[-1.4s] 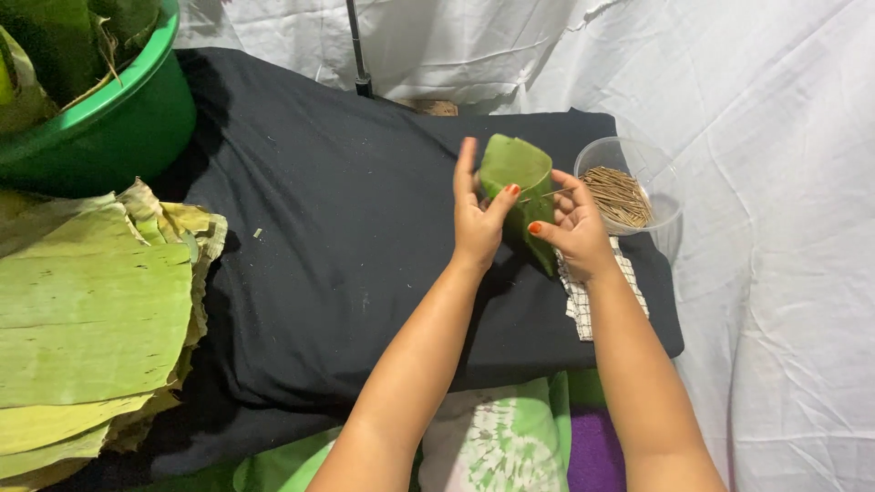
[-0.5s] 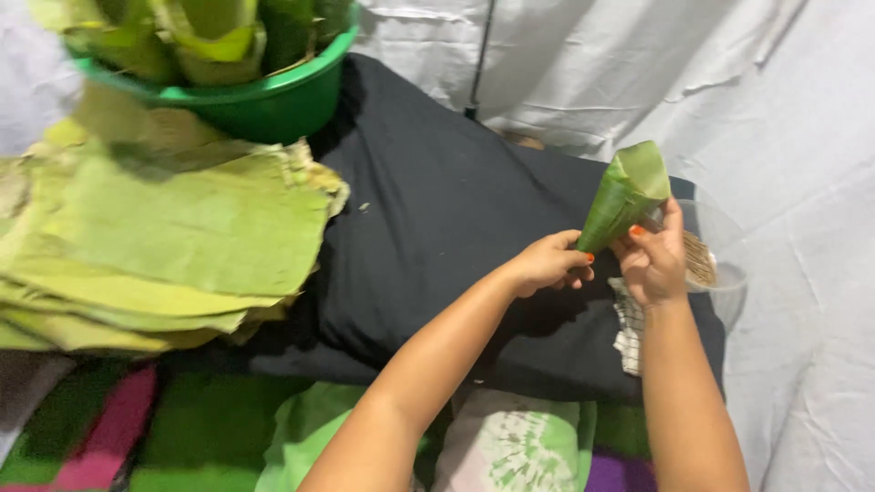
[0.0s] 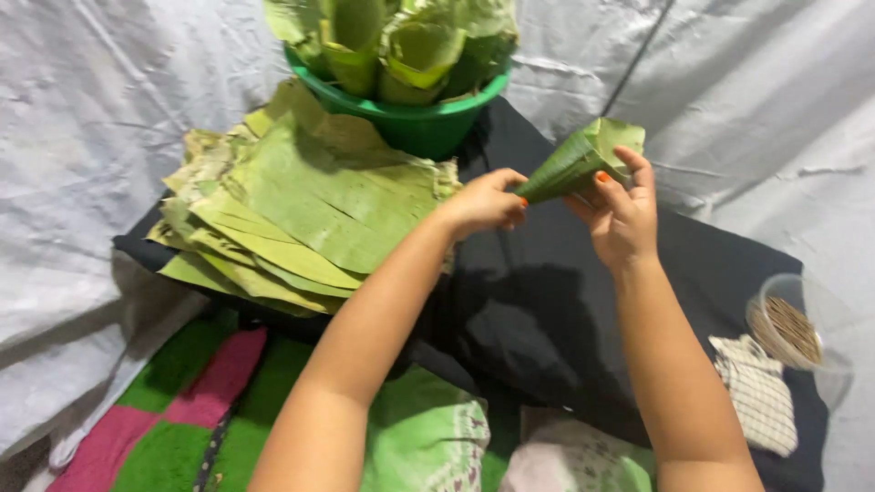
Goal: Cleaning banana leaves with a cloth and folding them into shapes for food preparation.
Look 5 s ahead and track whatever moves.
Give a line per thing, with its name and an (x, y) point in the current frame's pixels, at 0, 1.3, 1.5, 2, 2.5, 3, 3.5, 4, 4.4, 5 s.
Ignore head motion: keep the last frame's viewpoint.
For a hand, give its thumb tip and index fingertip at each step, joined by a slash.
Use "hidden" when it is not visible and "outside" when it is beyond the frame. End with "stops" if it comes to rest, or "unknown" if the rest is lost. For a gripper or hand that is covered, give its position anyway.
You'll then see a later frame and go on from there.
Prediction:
rolled banana leaf cone: (582, 159) (441, 41) (427, 48) (418, 87) stops
flat rectangular banana leaf piece: (342, 205) (342, 205) (342, 205) (342, 205) (342, 205) (351, 244) (365, 229) (466, 242) (574, 279) (599, 302)
white checkered cloth: (755, 394) (755, 394) (755, 394) (755, 394) (755, 394) (755, 394) (755, 394) (755, 394) (755, 394) (732, 387)
left hand: (518, 206)/(529, 189) (409, 128)/(417, 95) (412, 135)/(419, 104) (337, 187)/(342, 160) (269, 213)/(243, 188) (259, 206)/(247, 190) (247, 196)/(246, 190) (351, 211)/(344, 204) (480, 252)/(478, 226) (502, 289)/(505, 284)
right hand: (598, 175)/(621, 148) (459, 72)/(458, 60) (442, 106)/(445, 67) (449, 190)/(452, 165) (398, 288)/(391, 270) (417, 307)/(426, 266) (458, 302)/(464, 272) (551, 315)/(559, 279) (658, 345)/(666, 311) (706, 362)/(713, 348)

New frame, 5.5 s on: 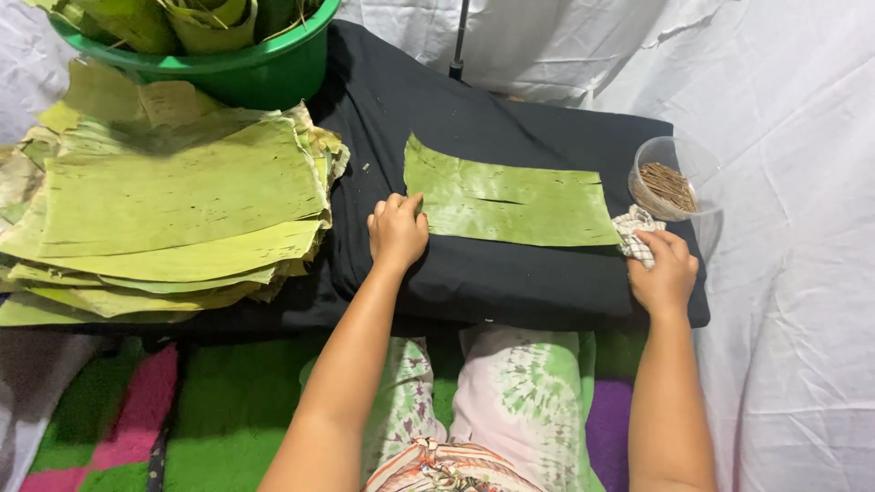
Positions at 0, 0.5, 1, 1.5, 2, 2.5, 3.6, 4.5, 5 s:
white checkered cloth: (643, 238) (512, 177) (522, 192) (562, 186) (477, 170) (573, 171) (580, 199) (581, 200) (517, 211)
right hand: (631, 259)/(637, 234) (502, 211)/(511, 177) (509, 213)/(515, 189) (555, 196)/(559, 183) (468, 194)/(471, 169) (562, 187)/(566, 171) (571, 220)/(574, 203) (572, 220)/(579, 204) (563, 211)/(568, 193)

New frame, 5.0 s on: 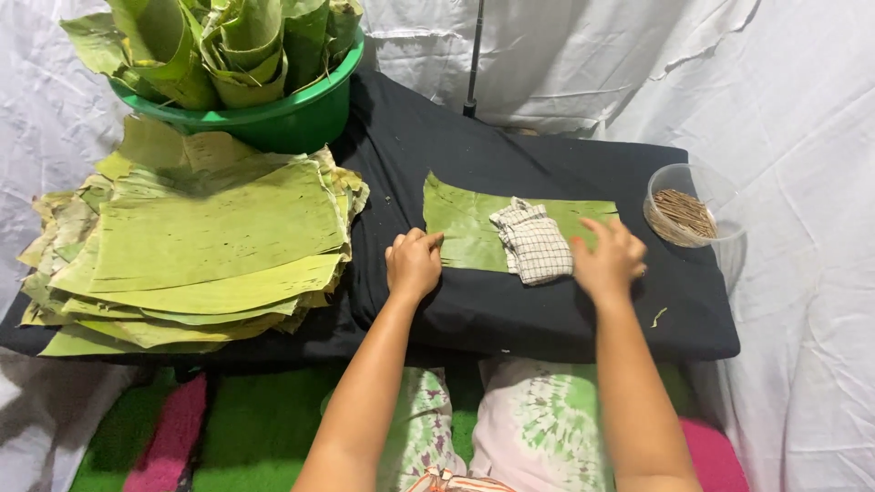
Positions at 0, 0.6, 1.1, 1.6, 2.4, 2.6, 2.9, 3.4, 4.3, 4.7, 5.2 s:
white checkered cloth: (532, 243) (532, 243) (507, 225) (438, 218) (500, 209) (461, 198) (428, 192) (517, 209) (505, 203) (501, 219) (385, 207)
left hand: (435, 249)/(442, 240) (497, 252)/(501, 233) (553, 255)/(541, 238) (478, 243)/(466, 225) (538, 241)/(526, 218) (498, 225)/(488, 206) (456, 205)/(452, 191) (543, 244)/(536, 216) (524, 224)/(519, 204) (520, 259)/(517, 232) (401, 225)/(403, 210)
right hand: (578, 242)/(582, 224) (616, 263)/(622, 244) (626, 260)/(633, 237) (623, 262)/(630, 238) (618, 262)/(624, 242) stops

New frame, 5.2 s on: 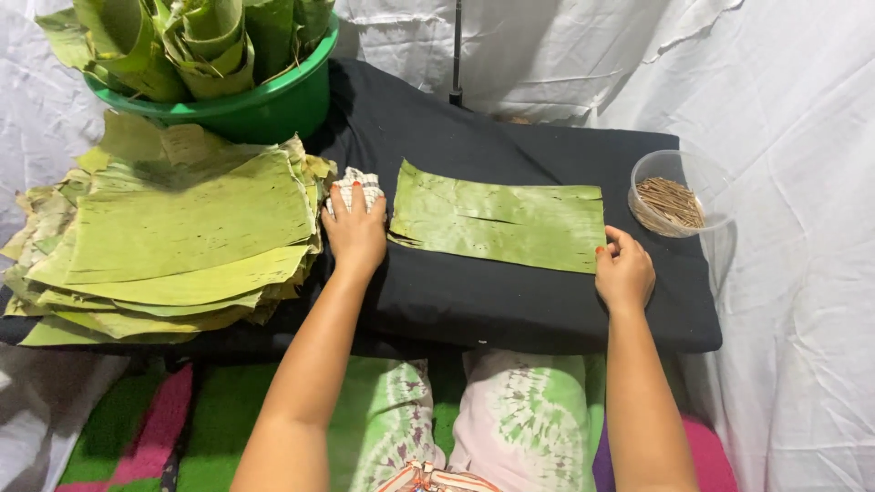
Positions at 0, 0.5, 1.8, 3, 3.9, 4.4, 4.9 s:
flat rectangular banana leaf piece: (499, 221) (505, 220) (515, 237) stops
white checkered cloth: (354, 198) (351, 209) (351, 209) (363, 187) (468, 232) (407, 220) (521, 220)
left hand: (379, 217)/(382, 202) (403, 242)/(412, 223) (395, 193)/(402, 189) (374, 207)/(362, 185) (503, 262)/(501, 238) (430, 228)/(435, 208) (545, 246)/(536, 220)
right hand: (602, 253)/(606, 233) (617, 242)/(624, 224) (657, 206)/(654, 201) (595, 243)/(602, 228) stops

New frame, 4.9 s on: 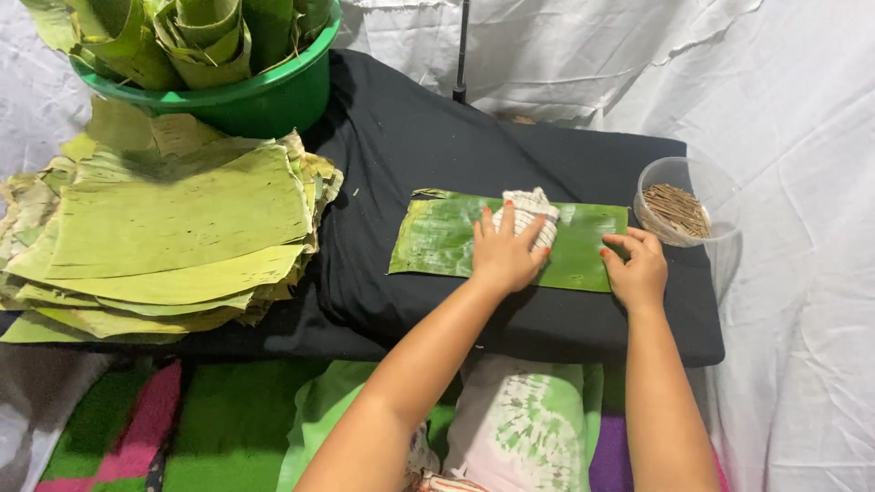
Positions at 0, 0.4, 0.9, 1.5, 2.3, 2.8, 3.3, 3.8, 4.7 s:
white checkered cloth: (525, 221) (444, 198) (497, 217) (430, 223) (491, 245) (497, 233) (595, 242) (487, 219) (499, 226)
left hand: (548, 250)/(540, 222) (465, 221)/(453, 197) (506, 239)/(503, 221) (449, 250)/(437, 224) (434, 233)/(430, 209) (426, 236)/(422, 213) stops
right hand: (602, 255)/(605, 240) (604, 255)/(607, 242) (603, 254)/(607, 239) (602, 253)/(606, 239) (605, 250)/(612, 233) (459, 253)/(475, 218) (581, 260)/(578, 235) (464, 239)/(473, 208) (476, 248)/(480, 221)

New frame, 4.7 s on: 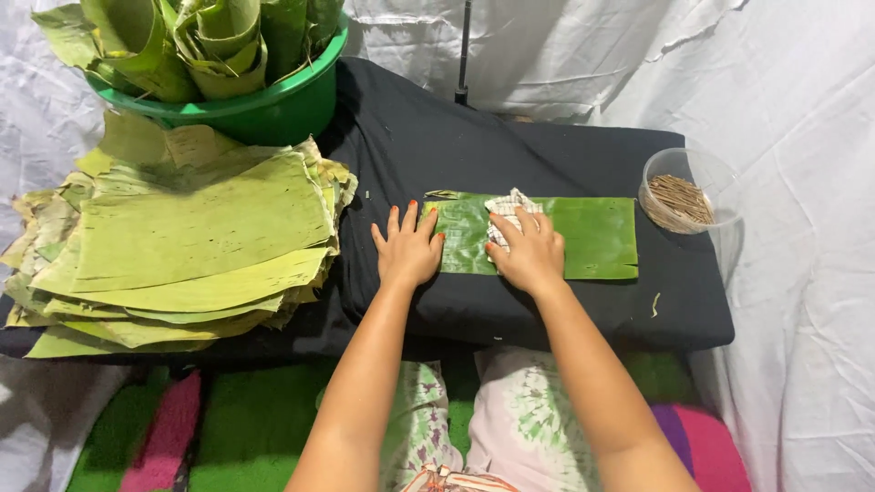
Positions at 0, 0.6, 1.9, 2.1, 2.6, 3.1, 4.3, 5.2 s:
flat rectangular banana leaf piece: (524, 236) (524, 236) (524, 236) (524, 236) (512, 235) (517, 237) (512, 209) (503, 224)
white checkered cloth: (513, 223) (616, 241) (665, 258) (688, 280) stops
left hand: (438, 234)/(434, 214) (437, 234)/(433, 214) (440, 232)/(434, 211) (441, 259)/(441, 236) (415, 258)/(427, 247) (414, 260)/(422, 245) (407, 225)/(411, 228) (412, 235)/(405, 219)
right hand: (490, 246)/(492, 220) (604, 258)/(596, 238) (656, 280)/(653, 258) (637, 267)/(631, 251) (614, 283)/(613, 254) (631, 268)/(619, 256) (609, 228)/(626, 201) (600, 238)/(591, 231)

